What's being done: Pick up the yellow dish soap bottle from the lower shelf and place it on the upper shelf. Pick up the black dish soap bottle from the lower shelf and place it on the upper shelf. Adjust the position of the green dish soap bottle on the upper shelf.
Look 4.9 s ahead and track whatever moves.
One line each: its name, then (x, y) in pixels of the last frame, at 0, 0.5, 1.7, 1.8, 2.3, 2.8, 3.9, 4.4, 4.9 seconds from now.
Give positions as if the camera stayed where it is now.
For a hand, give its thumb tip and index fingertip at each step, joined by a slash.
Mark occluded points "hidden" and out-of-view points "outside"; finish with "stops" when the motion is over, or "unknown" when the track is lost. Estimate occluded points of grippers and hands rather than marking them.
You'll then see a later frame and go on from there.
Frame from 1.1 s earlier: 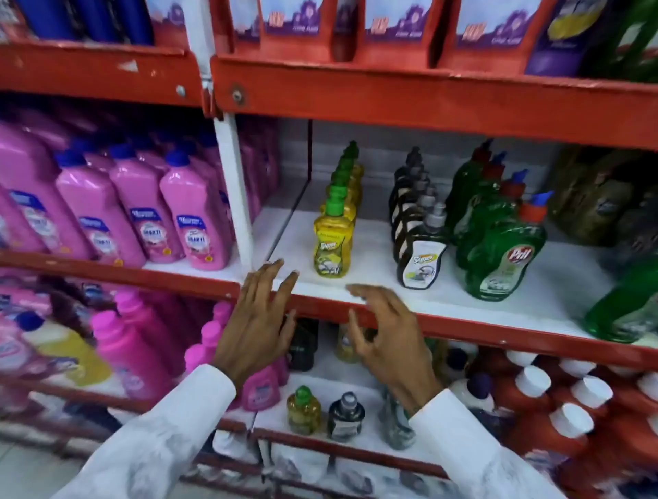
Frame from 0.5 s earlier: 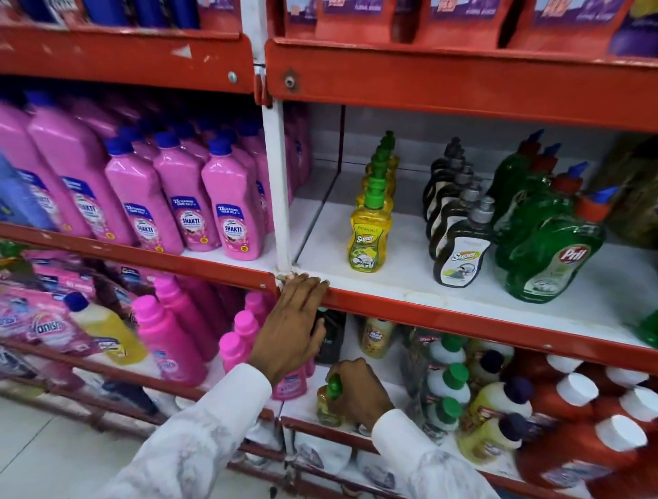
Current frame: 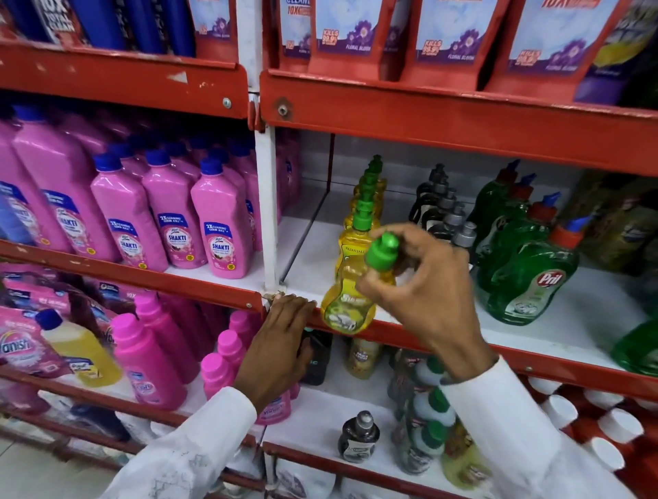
yellow dish soap bottle with green cap: (356, 293) (341, 279) stops
black dish soap bottle with grey cap: (359, 439) (359, 439) (371, 432) (389, 416) (468, 290) (440, 293) stops
green Pril dish soap bottle: (640, 347) (640, 347) (640, 347) (640, 347) (640, 347) (640, 347) outside (566, 303) (543, 303)
left hand: (307, 340)/(312, 303) (304, 345)/(314, 301) (370, 362)/(379, 321) (371, 359)/(379, 321) (388, 351)/(387, 320) (402, 358)/(398, 324) (485, 375)/(484, 344) (491, 376)/(491, 344) (520, 346)/(505, 311)
right hand: (369, 279)/(369, 241) (341, 258)/(344, 225) (370, 429)/(370, 409) (387, 412)/(390, 393) (466, 266)/(481, 234) (441, 271)/(449, 240) (646, 323)/outside (522, 302)/(576, 296) (554, 347)/(560, 311)

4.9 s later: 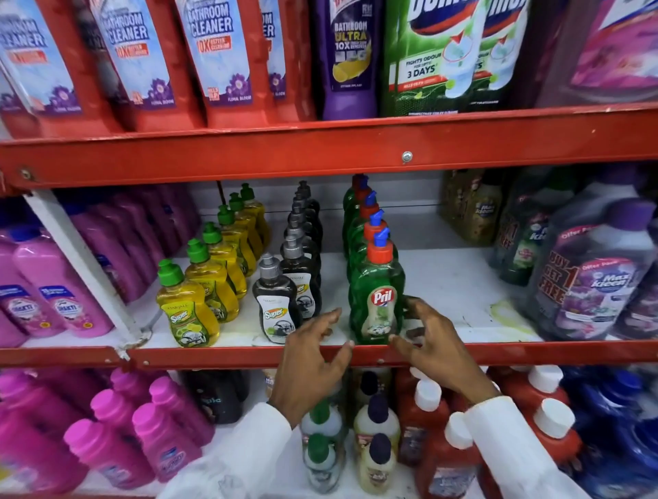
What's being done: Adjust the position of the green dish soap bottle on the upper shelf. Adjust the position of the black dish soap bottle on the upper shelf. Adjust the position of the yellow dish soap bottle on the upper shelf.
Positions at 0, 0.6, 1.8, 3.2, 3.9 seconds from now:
yellow dish soap bottle with green cap: (186, 310) (186, 310) (186, 310) (186, 310) (199, 303)
left hand: (352, 342)/(342, 311) (366, 337)/(364, 310) (266, 328)/(265, 307) (151, 328)/(144, 313) (187, 326)/(189, 301)
right hand: (387, 335)/(396, 299) (390, 328)/(394, 304) (293, 325)/(299, 303) (218, 345)/(216, 326) (209, 326)/(213, 309)

